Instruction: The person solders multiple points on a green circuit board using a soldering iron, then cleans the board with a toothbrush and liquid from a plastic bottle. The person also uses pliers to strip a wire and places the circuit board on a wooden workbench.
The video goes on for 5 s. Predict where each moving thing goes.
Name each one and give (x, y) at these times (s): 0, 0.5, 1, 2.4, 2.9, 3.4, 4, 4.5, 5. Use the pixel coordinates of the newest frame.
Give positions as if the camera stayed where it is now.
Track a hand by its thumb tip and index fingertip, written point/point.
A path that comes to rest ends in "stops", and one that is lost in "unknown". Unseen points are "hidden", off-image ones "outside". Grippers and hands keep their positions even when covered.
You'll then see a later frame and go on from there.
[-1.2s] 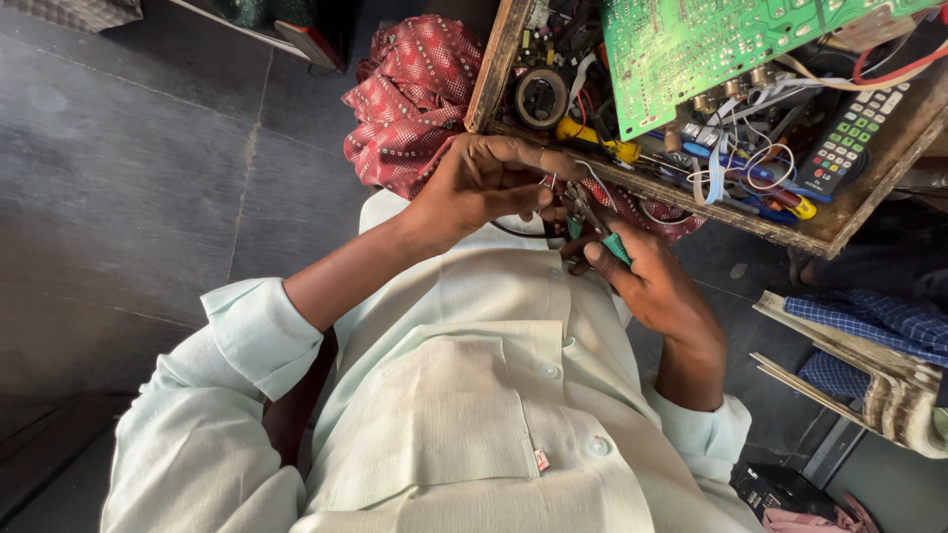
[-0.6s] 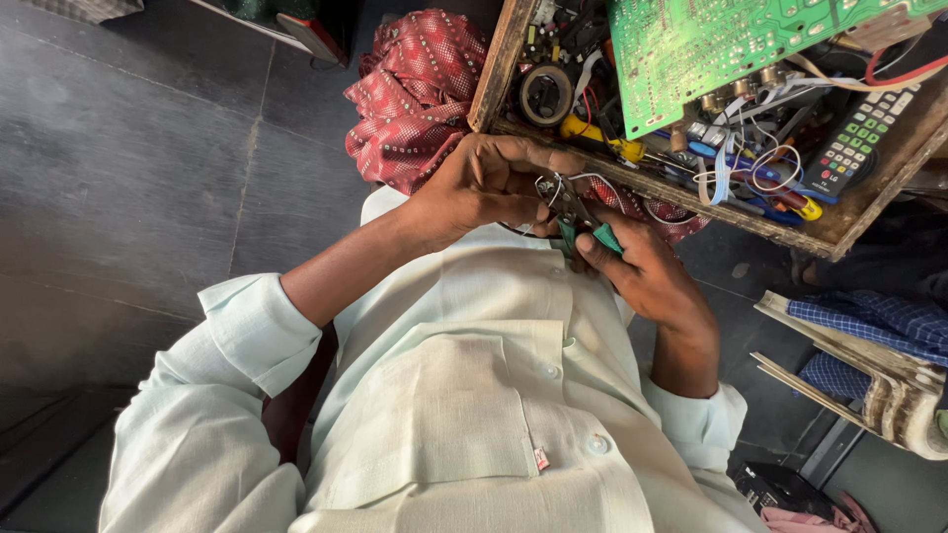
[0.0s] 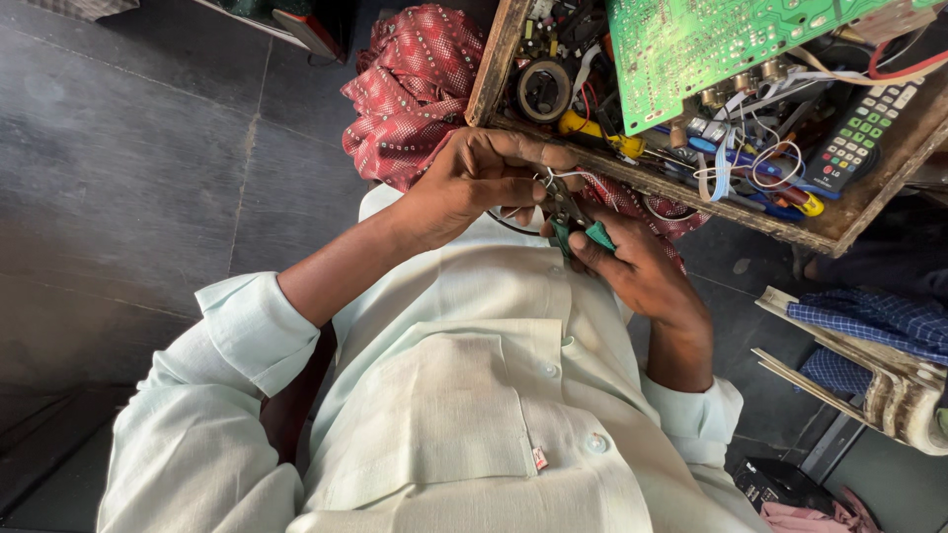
green-handled wire stripper pliers: (570, 216) (568, 220) (568, 222) (565, 227) (685, 323) outside (709, 252) (699, 229) (663, 221)
thin white wire with connector: (575, 173) (572, 180) (577, 183) (589, 198) (823, 204) outside (875, 161) stops
short thin wire piece: (539, 178) (542, 176) (547, 173) (548, 171) (571, 192) (598, 215) (602, 184) (586, 165) (600, 185)
left hand: (540, 193)/(570, 160) (545, 194)/(567, 165) (538, 186)/(572, 157) (543, 200)/(574, 165) (626, 368)/(703, 371) (619, 198)/(635, 166) (600, 154)/(584, 136) (576, 126)/(544, 122) (601, 153)/(566, 155)
right hand: (570, 241)/(557, 215) (565, 240)/(552, 217) (568, 240)/(552, 217) (564, 243)/(562, 210) (638, 353)/(628, 317) outside (651, 244)/(671, 226) (639, 208)/(644, 208) (604, 210)/(614, 203)

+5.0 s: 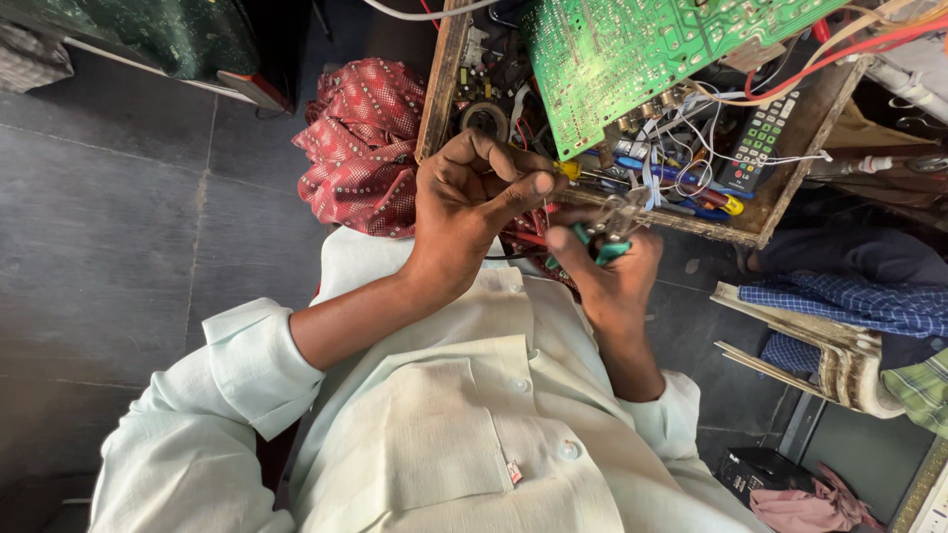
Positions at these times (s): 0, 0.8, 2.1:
green-handled wire stripper pliers: (607, 232) (610, 229) (515, 234)
short thin wire piece: (545, 207) (532, 245) (498, 221)
red multimeter probe: (529, 238) (551, 211) hidden
left hand: (541, 178)/(510, 183) (538, 229)/(543, 233) (504, 213)/(486, 215)
right hand: (553, 229)/(562, 221) (559, 228)/(562, 223) (511, 246)/(501, 240)

